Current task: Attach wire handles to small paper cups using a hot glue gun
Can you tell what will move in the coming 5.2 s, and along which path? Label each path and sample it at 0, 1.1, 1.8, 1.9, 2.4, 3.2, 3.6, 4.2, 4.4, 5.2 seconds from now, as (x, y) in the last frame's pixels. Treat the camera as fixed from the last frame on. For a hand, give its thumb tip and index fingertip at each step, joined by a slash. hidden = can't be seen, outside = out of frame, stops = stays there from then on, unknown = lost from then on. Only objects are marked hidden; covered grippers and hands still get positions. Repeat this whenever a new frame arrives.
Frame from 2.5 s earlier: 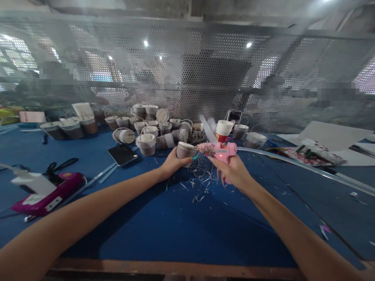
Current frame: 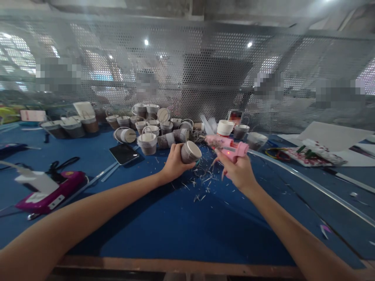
pink hot glue gun: (229, 147) (251, 167) stops
thin twine handle piece: hidden hidden (207, 156) (206, 155) (203, 158) (201, 161) (201, 161) (199, 162) (198, 163) (197, 165)
left hand: (194, 163)/(186, 147) (194, 167)/(195, 152) (193, 161)/(191, 151) stops
right hand: (217, 152)/(216, 154) (202, 163)/(208, 155) (208, 157)/(209, 166) (207, 158)/(207, 167) (204, 162)/(202, 171) (201, 164)/(200, 174) (201, 163)/(201, 173) (199, 164)/(198, 174) stops

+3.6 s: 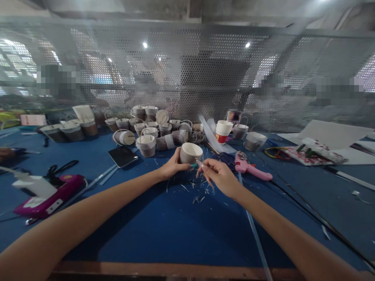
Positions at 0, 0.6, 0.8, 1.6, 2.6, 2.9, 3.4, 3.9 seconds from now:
thin twine handle piece: (199, 162) (198, 163) (197, 164) (196, 166) (193, 167) stops
left hand: (192, 166)/(189, 149) (195, 167)/(188, 149) (195, 169)/(189, 149) (195, 170)/(190, 150) (197, 171)/(187, 153) (197, 170)/(187, 152) (191, 157)/(189, 151) (189, 157)/(185, 147)
right hand: (199, 164)/(199, 174) (198, 165)/(197, 176) (197, 166)/(198, 175) (197, 167)/(196, 175) (192, 171)/(195, 179) (191, 172)/(191, 178) (187, 184)/(180, 175) (198, 184)/(191, 186)

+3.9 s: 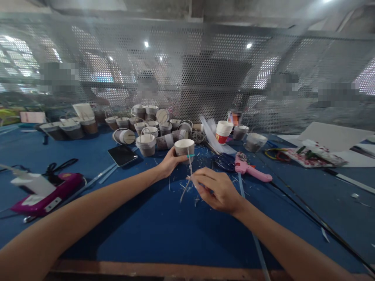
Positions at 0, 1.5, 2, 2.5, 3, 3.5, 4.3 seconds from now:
blue-handled scissors: (223, 162) (223, 159) (225, 150) (229, 146) (234, 164) (216, 170) (210, 168)
thin twine handle piece: (190, 167) (177, 152) (179, 154) (179, 151) (179, 150) (178, 150) (182, 152)
left hand: (189, 157)/(185, 147) (178, 156)/(171, 145) (187, 163)/(176, 147) (178, 153)/(175, 147) (177, 152)/(174, 147) (179, 154)/(176, 148) (182, 158)/(180, 149)
right hand: (198, 185)/(191, 186) (222, 167)/(225, 158) (228, 154)/(225, 156) (237, 141)/(231, 155) (250, 141)/(240, 184) (224, 149)/(218, 187) (217, 149)/(210, 184)

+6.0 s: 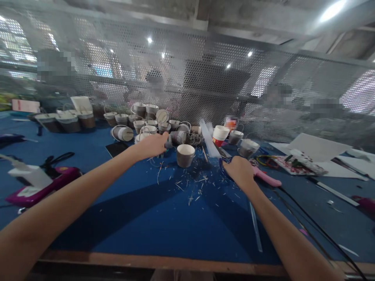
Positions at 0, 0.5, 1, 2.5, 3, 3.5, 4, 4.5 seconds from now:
gray wrapped paper cup: (186, 155) (185, 155) (180, 149) (182, 167) (181, 151) (184, 153) (179, 145) (171, 146)
blue-handled scissors: (223, 162) (215, 162) (212, 167) (220, 173) stops
translucent white ribbon bundle: (209, 140) (209, 140) (209, 140) (209, 140) (209, 140) (209, 140) (215, 131) (242, 91)
left hand: (164, 149)/(168, 142) (184, 164)/(178, 141) (181, 146)/(179, 146) (174, 162)/(186, 162) (181, 157)/(183, 142) (181, 162)/(190, 147) (176, 155)/(184, 139) (172, 155)/(177, 138)
right hand: (223, 159)/(231, 165) (216, 166)/(220, 167) (217, 165)/(210, 157) (228, 154)/(225, 158) (230, 152)/(230, 147) (212, 148)/(216, 145) (215, 129)/(218, 131) (241, 99)/(243, 106)

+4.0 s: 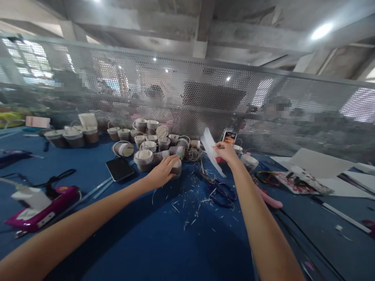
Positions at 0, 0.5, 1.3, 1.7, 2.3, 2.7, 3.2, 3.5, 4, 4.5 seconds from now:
gray wrapped paper cup: (175, 165) (168, 167) (164, 175) stops
translucent white ribbon bundle: (212, 151) (227, 124) (188, 138) (194, 143) (212, 149) (222, 156) (210, 150) (203, 151) (211, 156) (207, 150)
left hand: (174, 173)/(181, 157) (169, 173)/(174, 157) (180, 133)/(185, 123) (185, 135)/(189, 129) (194, 144)/(185, 135) (192, 145)/(197, 150) (191, 145)/(192, 142) (177, 139)/(176, 134) (185, 149)/(173, 127) unknown
right hand: (213, 147)/(215, 149) (233, 125)/(236, 130) (235, 134)/(234, 134) (200, 151)/(199, 151) (207, 152)/(210, 150) (232, 148)/(236, 148) (219, 149)/(223, 145) (225, 150)/(228, 149) (237, 150)/(241, 151) (235, 149)/(238, 149)

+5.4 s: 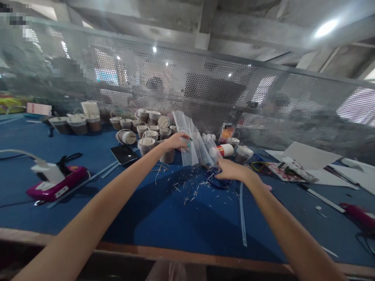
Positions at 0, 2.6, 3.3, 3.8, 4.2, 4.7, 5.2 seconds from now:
blue-handled scissors: (217, 178) hidden (196, 140) (200, 143) (199, 143) (239, 143) (235, 135)
translucent white ribbon bundle: (195, 144) (197, 148) (198, 153) stops
left hand: (189, 147)/(190, 140) (190, 147)/(191, 143) (187, 133)/(189, 129) (186, 140)/(189, 140) (189, 136)/(191, 137) (163, 119)/(162, 123) (161, 133)/(161, 136)

